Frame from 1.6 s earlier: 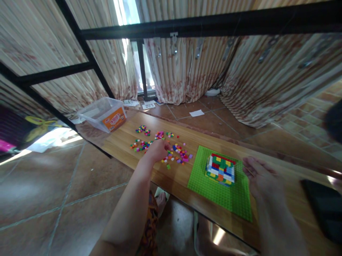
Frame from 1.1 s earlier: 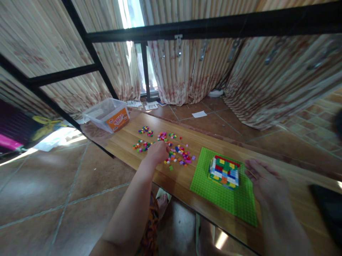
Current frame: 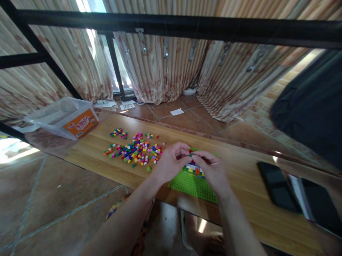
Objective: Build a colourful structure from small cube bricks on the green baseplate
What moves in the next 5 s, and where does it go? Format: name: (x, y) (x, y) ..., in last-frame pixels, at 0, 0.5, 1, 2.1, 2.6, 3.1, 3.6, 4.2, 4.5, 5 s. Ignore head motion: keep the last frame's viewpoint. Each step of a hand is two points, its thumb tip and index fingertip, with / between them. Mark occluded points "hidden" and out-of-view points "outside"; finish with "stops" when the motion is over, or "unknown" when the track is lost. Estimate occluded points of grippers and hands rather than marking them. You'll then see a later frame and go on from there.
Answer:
small green brick: (191, 154) (209, 156) (206, 160) (206, 159) (205, 160) (217, 156) (194, 159) (215, 158) (208, 162) (207, 161)
left hand: (191, 160)/(190, 151) (197, 161)/(199, 154) (182, 158)/(185, 154) (184, 163)/(188, 160) (184, 163)/(188, 161) (182, 159)/(186, 155) (192, 162)/(197, 154) (179, 153)/(183, 150) (186, 160)/(190, 156) (186, 160)/(190, 157)
right hand: (192, 158)/(191, 155) (210, 157)/(209, 157) (206, 161)/(207, 159) (207, 160)/(208, 158) (204, 159)/(207, 158) (215, 154)/(215, 157) (197, 162)/(193, 158) (215, 159)/(216, 158) (207, 163)/(207, 162) (205, 162)/(207, 161)

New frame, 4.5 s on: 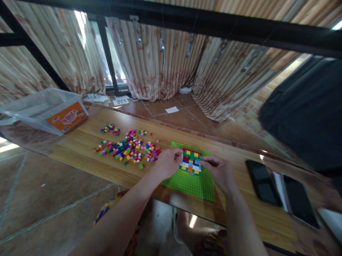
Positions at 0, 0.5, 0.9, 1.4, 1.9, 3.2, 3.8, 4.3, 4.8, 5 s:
small pink brick: hidden hidden hidden hidden hidden hidden (157, 156) (157, 154) (172, 155) (177, 155)
left hand: (180, 157)/(184, 154) (180, 158)/(184, 155) (180, 158)/(184, 156) (181, 160)/(185, 157) (182, 162)/(186, 156) (129, 142)/(132, 141) (143, 148)/(146, 151) (155, 151)/(159, 153) (170, 156)/(175, 153) (175, 156)/(180, 151)
right hand: (200, 161)/(200, 160) (198, 160)/(200, 159) (201, 159)/(201, 159) (199, 156)/(200, 158) (198, 157)/(200, 159) (164, 163)/(161, 161) (160, 159)/(156, 158) (161, 156)/(157, 156) (173, 158)/(170, 155) (177, 158)/(175, 155)

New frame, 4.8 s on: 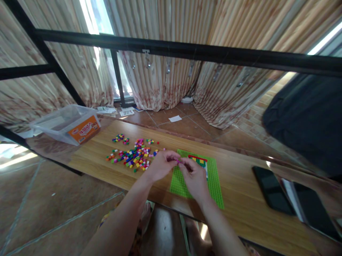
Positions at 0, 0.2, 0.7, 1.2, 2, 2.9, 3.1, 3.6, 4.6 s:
small pink brick: (179, 162) (184, 162) (188, 161) (188, 157) (189, 158) hidden hidden (188, 159) (189, 158)
left hand: (177, 163)/(182, 160) (182, 163)/(187, 158) (188, 161)/(190, 157) (187, 160)/(188, 154) (189, 160)/(189, 155) (189, 158)/(189, 155) stops
right hand: (181, 164)/(178, 162) (184, 165)/(182, 162) (188, 164)/(188, 163) (213, 159)/(211, 158) (211, 163)/(211, 162) (208, 163)/(206, 162) stops

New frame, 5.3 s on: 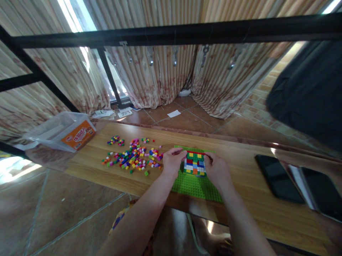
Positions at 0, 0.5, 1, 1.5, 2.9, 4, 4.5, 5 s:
small pink brick: hidden hidden hidden hidden (157, 151) (216, 151) (205, 156) (204, 157)
left hand: (187, 152)/(184, 149) (186, 150)/(185, 151) (186, 154)/(186, 151) (185, 154)/(187, 153) (157, 151)/(160, 152) (185, 153)/(186, 144) (182, 156)/(187, 152) (182, 155)/(186, 149)
right hand: (206, 156)/(203, 155) (206, 156)/(203, 155) (206, 156)/(203, 155) (206, 157)/(203, 156) (206, 157)/(204, 156) (215, 152)/(214, 152) (207, 156)/(206, 158) (203, 160)/(204, 157)

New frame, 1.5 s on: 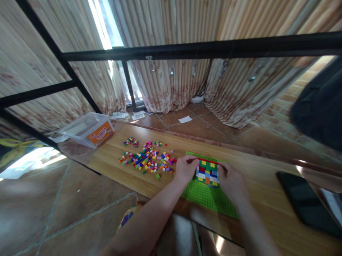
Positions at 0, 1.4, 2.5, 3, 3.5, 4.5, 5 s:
small pink brick: hidden (169, 154) (232, 161) (219, 165) (218, 166) (219, 165) (217, 163)
left hand: (198, 161)/(199, 160) (169, 155)/(172, 156) (198, 160)/(200, 151) (194, 162)/(199, 159) (195, 162)/(199, 156) stops
right hand: (220, 166)/(216, 165) (219, 166)/(217, 165) (231, 162)/(229, 162) (221, 165)/(220, 167) (217, 169)/(218, 166) (219, 166)/(219, 165) (217, 164)/(218, 163)

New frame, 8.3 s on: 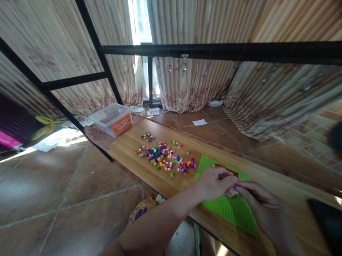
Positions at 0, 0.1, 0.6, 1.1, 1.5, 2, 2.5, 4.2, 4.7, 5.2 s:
small magenta brick: (236, 186) (241, 183) (238, 182) (233, 181) (233, 180) (235, 179) (235, 182) stops
left hand: (238, 179)/(239, 184) (230, 172)/(232, 180) (214, 170)/(211, 162) (218, 173)/(217, 166) (219, 174)/(218, 167) (218, 175)/(218, 166) (179, 152)/(182, 153) (134, 146)/(137, 142) (138, 156)/(141, 154) (147, 156)/(148, 155)
right hand: (238, 188)/(237, 185) (246, 187)/(244, 184) (241, 182)/(239, 181) (234, 179)/(234, 179) (233, 177)/(236, 177) (238, 177)/(240, 179) (262, 179)/(261, 181) unknown

